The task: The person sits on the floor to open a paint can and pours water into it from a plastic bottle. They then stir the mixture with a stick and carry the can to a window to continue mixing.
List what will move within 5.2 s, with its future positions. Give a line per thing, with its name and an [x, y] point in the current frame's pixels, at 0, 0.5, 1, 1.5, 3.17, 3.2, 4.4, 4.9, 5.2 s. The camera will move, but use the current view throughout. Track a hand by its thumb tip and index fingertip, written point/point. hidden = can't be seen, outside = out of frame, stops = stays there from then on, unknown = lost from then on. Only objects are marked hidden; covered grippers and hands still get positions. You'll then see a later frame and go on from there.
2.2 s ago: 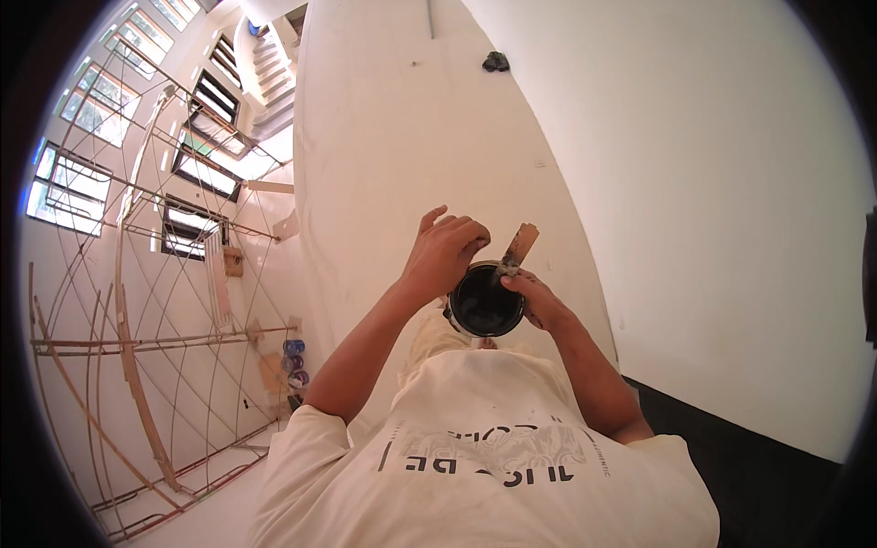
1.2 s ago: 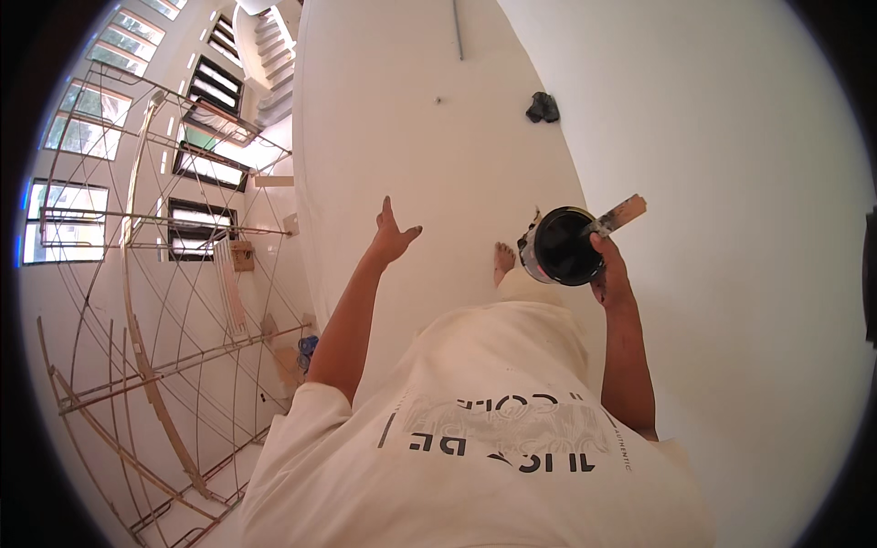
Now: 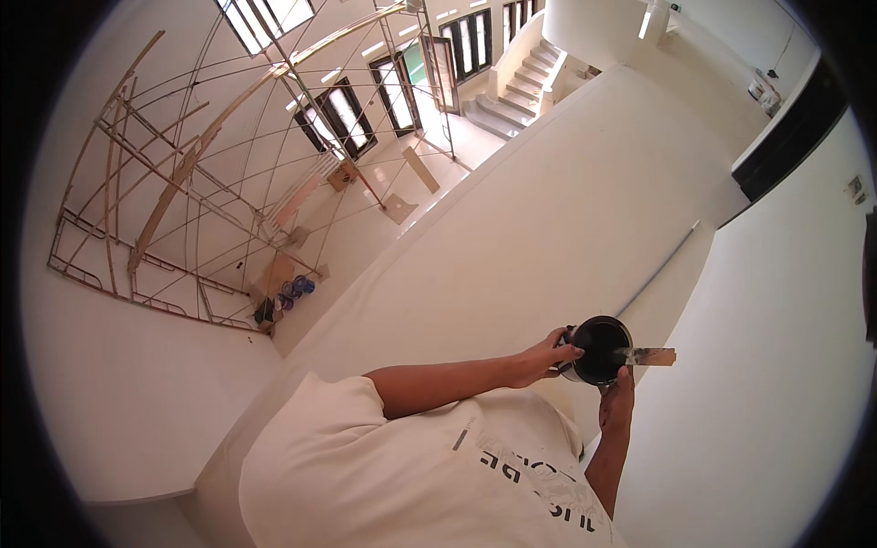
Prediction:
black paint can: [598, 351] [640, 248] [669, 172] [712, 135] [778, 161] [780, 164] [831, 288] [838, 341] [836, 379]
wooden stir stick: [650, 356] [683, 234] [700, 146] [728, 119] [799, 157] [802, 159] [848, 279] [851, 339] [854, 375]
left hand: [579, 351]/[569, 335] [630, 245]/[616, 248] [665, 159]/[650, 170] [707, 126]/[693, 136] [776, 151]/[775, 159] [779, 154]/[778, 163] [834, 279]/[829, 290] [843, 336]/[834, 343] [841, 372]/[833, 378]
right hand: [626, 364]/[620, 347] [682, 226]/[683, 224] [699, 141]/[700, 141] [728, 116]/[728, 119] [796, 151]/[796, 154] [800, 154]/[799, 156] [849, 281]/[849, 281] [852, 342]/[850, 341] [855, 377]/[853, 377]

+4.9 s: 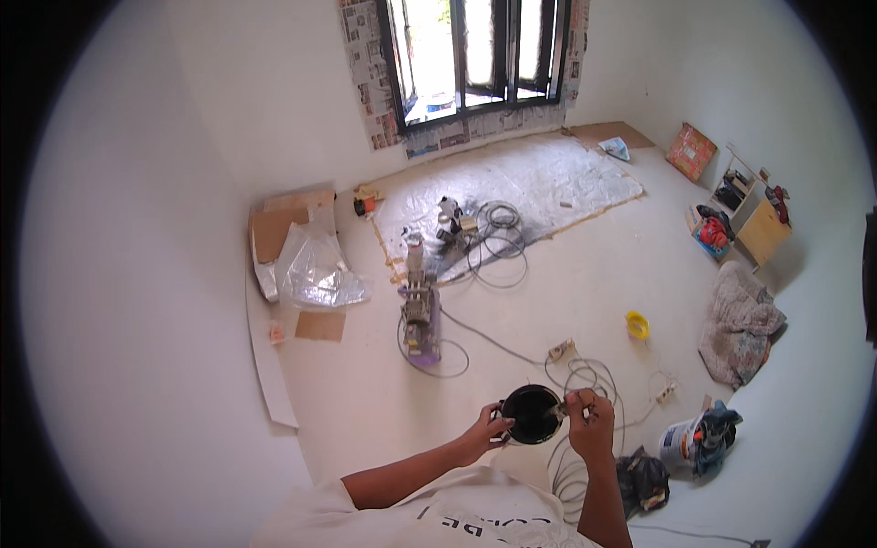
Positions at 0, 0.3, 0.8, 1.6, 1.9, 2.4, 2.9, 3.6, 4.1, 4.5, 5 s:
black paint can: [530, 414] [563, 333] [567, 258] [492, 176] [461, 162] [416, 144] [383, 137] [368, 128] [392, 108] [401, 100] [408, 99]
wooden stir stick: [567, 408] [597, 300] [593, 222] [496, 138] [468, 132] [421, 110] [386, 107] [369, 98] [391, 81] [401, 74] [407, 73]
left hand: [514, 417]/[504, 406] [550, 334]/[539, 334] [556, 261]/[549, 264] [483, 177]/[474, 190] [452, 165]/[445, 177] [409, 143]/[406, 152] [374, 137]/[374, 144] [359, 128]/[360, 134] [383, 107]/[385, 114] [393, 99]/[395, 106] [400, 97]/[403, 104]
right hand: [570, 396]/[568, 402] [595, 289]/[593, 296] [590, 215]/[590, 220] [492, 136]/[494, 142] [464, 128]/[466, 133] [416, 109]/[418, 112] [383, 105]/[385, 108] [366, 97]/[367, 99] [389, 80]/[390, 82] [401, 73]/[402, 75] [406, 71]/[407, 74]

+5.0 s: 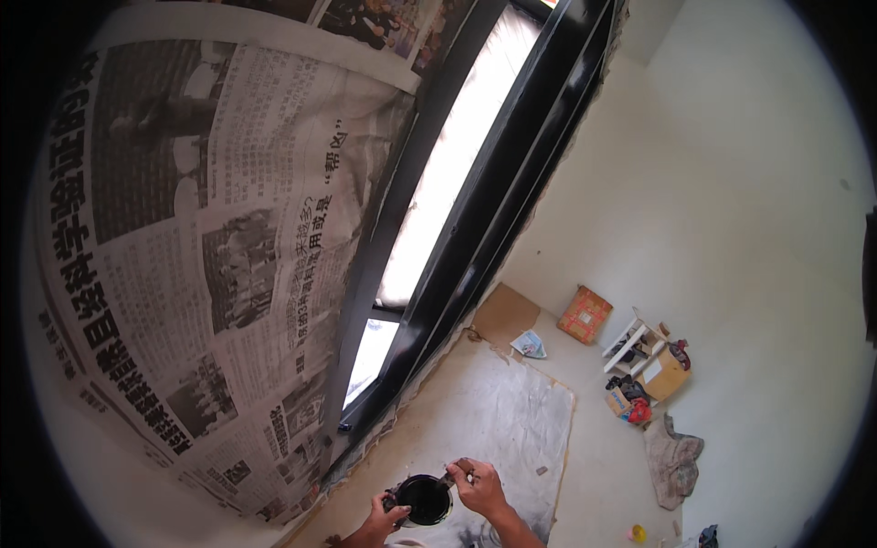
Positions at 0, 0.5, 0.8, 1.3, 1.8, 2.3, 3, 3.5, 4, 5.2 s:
black paint can: [422, 500] [421, 491] [417, 489] [413, 494] [410, 501] [405, 507] [398, 505] [398, 500] [402, 501] outside
wooden stir stick: [456, 475] [458, 466] [443, 470] [440, 475] [442, 485] [448, 490] [445, 484] [443, 484] [439, 484] outside
left hand: [409, 507]/[389, 496] [405, 495]/[396, 481] [403, 492]/[395, 479] [397, 497]/[383, 487] [394, 504]/[384, 493] [389, 510]/[381, 497] [383, 508]/[377, 497] [385, 504]/[377, 494] [390, 503]/[382, 494] outside/[462, 535]
right hand: [449, 467]/[449, 470] [447, 461]/[446, 466] [437, 462]/[438, 467] [437, 466]/[438, 472] [441, 475]/[442, 482] [442, 482]/[444, 488] [438, 479]/[438, 482] [436, 478]/[434, 481] [437, 476]/[438, 482] outside

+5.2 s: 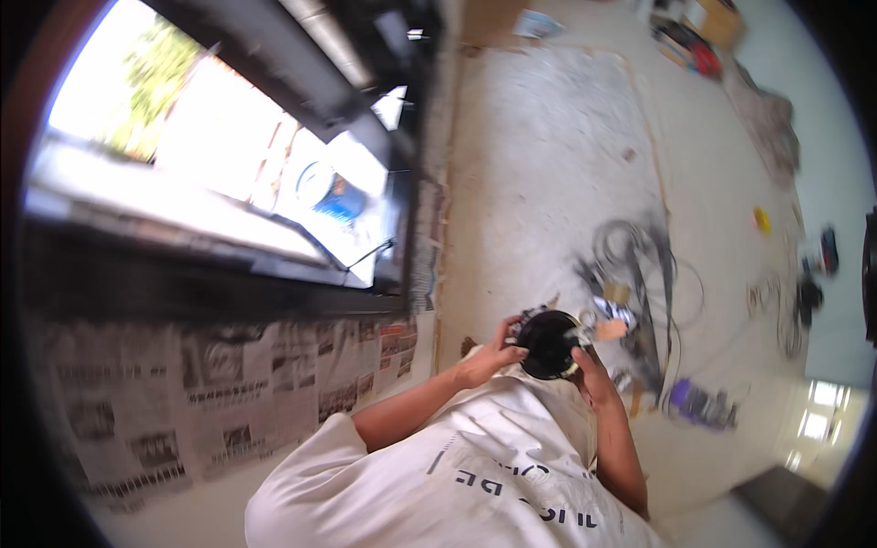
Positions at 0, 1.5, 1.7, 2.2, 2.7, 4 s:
black paint can: [548, 342] [617, 356] [614, 343] [619, 336] stops
wooden stir stick: [603, 330] [607, 377] [605, 357] [610, 350] [633, 347] [633, 347]
metal spray gun with cup: [628, 384] [628, 384] [653, 331] [653, 323] [653, 255] [589, 272]
spray gun cup lid: [621, 378] [621, 378] [649, 336] [656, 331] [668, 266] [646, 284]
grey air hose: [630, 258] [630, 258] [653, 257] [654, 251] [658, 255] [644, 267]
left hand: [522, 352]/[519, 317] [643, 314]/[650, 314] [636, 309]/[645, 309] [645, 298]/[649, 297] [654, 252]/[656, 251] [612, 270]/[612, 274]
right hand: [569, 349]/[568, 329] [601, 363]/[599, 367] [599, 348]/[600, 353] [605, 340]/[606, 343] [613, 329]/[616, 331] [625, 268]/[649, 282]

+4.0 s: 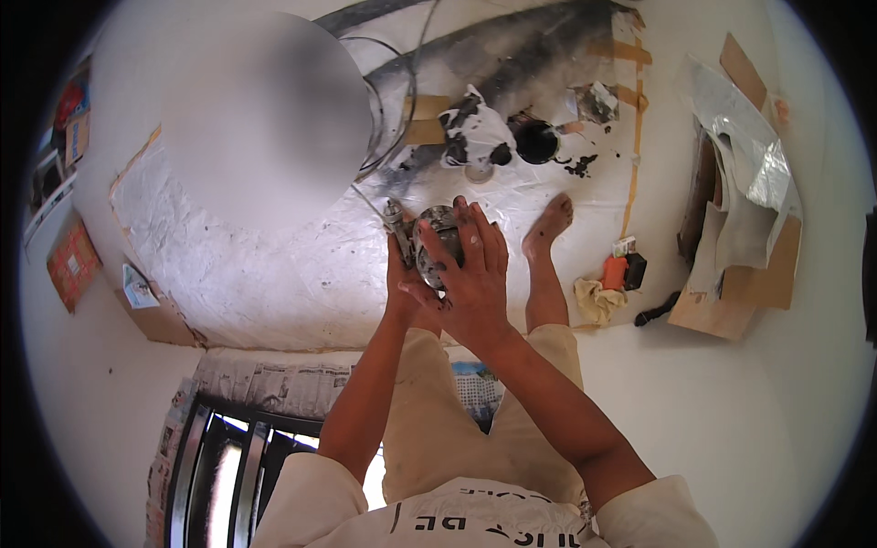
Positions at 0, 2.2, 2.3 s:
black paint can: [534, 140] [547, 272] [546, 272]
wooden stir stick: [567, 127] [568, 218] [567, 218]
metal spray gun with cup: [425, 244] [514, 207] [514, 207]
spray gun cup lid: [443, 238] [531, 184] [531, 184]
grey air hose: [388, 103] [343, 150] [343, 149]
left hand: [416, 241]/[422, 219] [489, 223]/[479, 204] [489, 224]/[479, 205]
right hand: [412, 287]/[432, 223] [553, 293]/[563, 227] [553, 293]/[562, 227]

